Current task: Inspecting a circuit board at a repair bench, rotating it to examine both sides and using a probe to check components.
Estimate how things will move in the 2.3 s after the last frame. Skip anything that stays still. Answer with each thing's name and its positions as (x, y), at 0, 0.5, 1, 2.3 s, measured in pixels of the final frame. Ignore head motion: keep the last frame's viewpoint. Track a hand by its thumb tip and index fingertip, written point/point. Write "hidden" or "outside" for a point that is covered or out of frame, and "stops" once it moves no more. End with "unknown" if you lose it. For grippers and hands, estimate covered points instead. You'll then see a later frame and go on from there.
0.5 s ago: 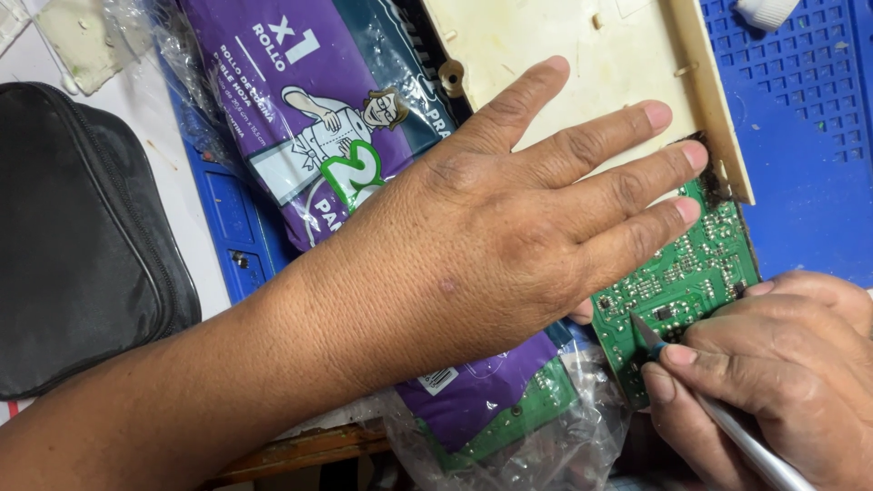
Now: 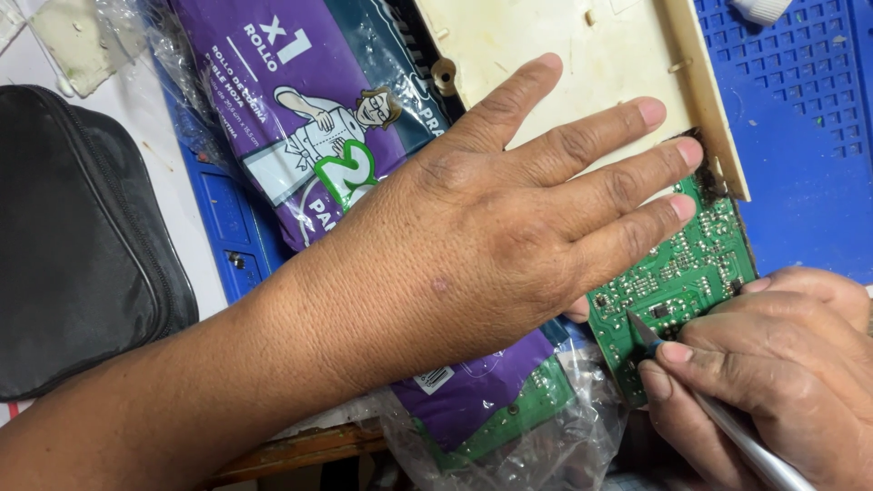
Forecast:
left hand: (571, 304)/(681, 209) (594, 257)/(680, 213) (601, 270)/(680, 212) (590, 277)/(679, 210)

